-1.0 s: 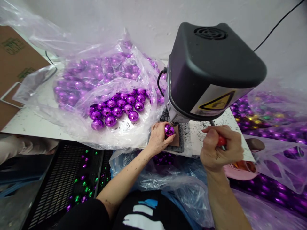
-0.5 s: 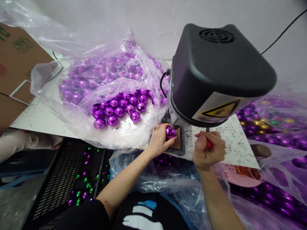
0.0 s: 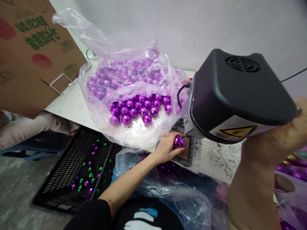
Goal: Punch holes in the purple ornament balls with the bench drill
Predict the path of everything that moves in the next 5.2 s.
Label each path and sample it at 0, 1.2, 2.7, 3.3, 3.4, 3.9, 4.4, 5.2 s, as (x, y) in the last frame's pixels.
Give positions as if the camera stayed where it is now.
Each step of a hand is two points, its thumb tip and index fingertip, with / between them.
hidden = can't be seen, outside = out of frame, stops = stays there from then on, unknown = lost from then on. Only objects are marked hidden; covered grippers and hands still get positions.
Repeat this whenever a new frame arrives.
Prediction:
drill press lever with red grip: (297, 112) (286, 112) (289, 112) (291, 113) (292, 118) (246, 164) (234, 166) (295, 115)
purple ornament ball: (147, 119) (146, 120) (175, 139) (179, 140) (178, 140) (179, 140) (179, 140) (175, 148)
left hand: (183, 149)/(182, 137) (147, 125)/(147, 120) (178, 144)/(179, 133) (184, 144)/(181, 136) (183, 144)/(181, 136) (182, 144)/(181, 135) (182, 144)/(180, 135) (179, 155)/(177, 143)
right hand: (288, 102)/(259, 112) (269, 88)/(259, 107) (283, 94)/(261, 110) (279, 93)/(260, 111) (279, 101)/(258, 115) (231, 152)/(234, 148) (220, 155)/(221, 149) (294, 100)/(260, 113)

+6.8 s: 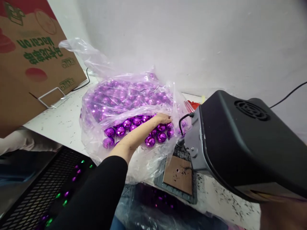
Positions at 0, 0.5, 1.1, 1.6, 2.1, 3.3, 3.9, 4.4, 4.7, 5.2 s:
purple ornament ball: hidden hidden hidden hidden hidden (170, 183) (169, 177) (160, 156) (169, 166) (180, 169)

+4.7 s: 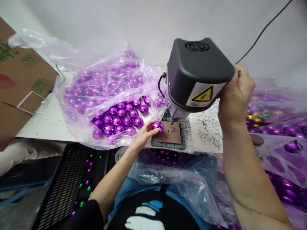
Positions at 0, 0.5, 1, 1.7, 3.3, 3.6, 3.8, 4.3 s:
drill press lever with red grip: (238, 74) (237, 73) (238, 74) (232, 116) hidden (238, 80) stops
purple ornament ball: (158, 128) (167, 128) (170, 129) (171, 129) (171, 129) (169, 131) (167, 162) hidden
left hand: (160, 129)/(158, 122) (172, 132)/(168, 121) (175, 134)/(172, 123) (175, 132)/(172, 125) (174, 132)/(170, 124) (174, 134)/(170, 125) (174, 163)/(169, 150) unknown
right hand: (237, 63)/(222, 82) (235, 63)/(220, 81) (238, 62)/(219, 83) (217, 111)/(217, 110) unknown

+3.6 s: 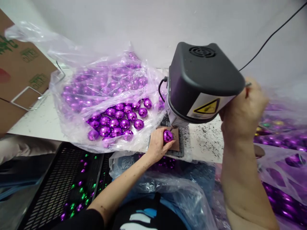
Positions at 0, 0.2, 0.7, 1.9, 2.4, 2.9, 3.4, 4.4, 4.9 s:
drill press lever with red grip: (247, 91) (245, 89) (244, 88) (237, 87) (239, 88) (242, 96) (222, 142) (219, 148) (217, 149)
purple ornament ball: (168, 137) (164, 169) hidden hidden hidden hidden hidden hidden hidden
purple ornament ball: (139, 125) (139, 125) (139, 125) (162, 136) (167, 134) (169, 134) stops
left hand: (173, 140)/(168, 130) (170, 171)/(166, 156) unknown
right hand: (236, 80)/(224, 93) (228, 75)/(224, 90) (223, 76)/(222, 89) (234, 75)/(226, 92) (236, 74)/(226, 93) (230, 83)/(223, 94) (207, 135)/(210, 130) (202, 137)/(205, 132) (198, 137)/(198, 135)

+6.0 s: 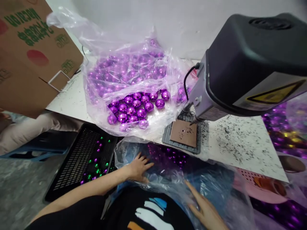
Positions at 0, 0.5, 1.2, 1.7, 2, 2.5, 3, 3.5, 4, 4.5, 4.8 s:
drill press lever with red grip: hidden hidden hidden hidden outside outside outside outside (267, 144) (256, 147) (252, 148)
purple ornament ball: (143, 124) (143, 124) (143, 124) (150, 117) (180, 130) (184, 129) (186, 129) stops
left hand: (150, 180)/(155, 163) (142, 165)/(144, 160) (141, 140)/(144, 134) (152, 121)/(151, 113) (182, 130)/(180, 124) (188, 132)/(186, 122) stops
right hand: (189, 203)/(185, 186) (197, 216)/(191, 198) (148, 144)/(149, 133) (172, 173)/(165, 158) (184, 183)/(174, 166) (187, 178)/(179, 164) outside outside/(278, 86) (251, 131)/(250, 126) (244, 133)/(240, 128) (242, 133)/(236, 130)

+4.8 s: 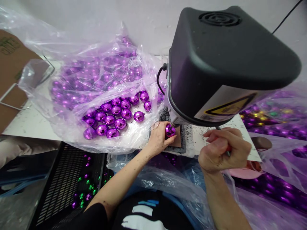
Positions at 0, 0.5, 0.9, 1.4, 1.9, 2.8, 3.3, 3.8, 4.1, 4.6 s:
drill press lever with red grip: (226, 147) (270, 114) hidden hidden hidden (256, 76) stops
purple ornament ball: (170, 131) (170, 131) (162, 148) hidden hidden hidden hidden hidden hidden hidden
purple ornament ball: (139, 116) (139, 116) (139, 116) (139, 116) (139, 116) (154, 130) (143, 117) (163, 128) (170, 131) (170, 131)
left hand: (174, 134)/(171, 125) (174, 135)/(171, 125) (170, 155)/(166, 139) (156, 177)/(158, 159) (138, 150)/(142, 149) (157, 133)/(157, 120) (153, 122)/(145, 111) (167, 132)/(165, 120) (173, 136)/(171, 125) (174, 134)/(170, 124)
right hand: (215, 135)/(209, 132) (219, 119)/(217, 110) (203, 149)/(199, 138) unknown

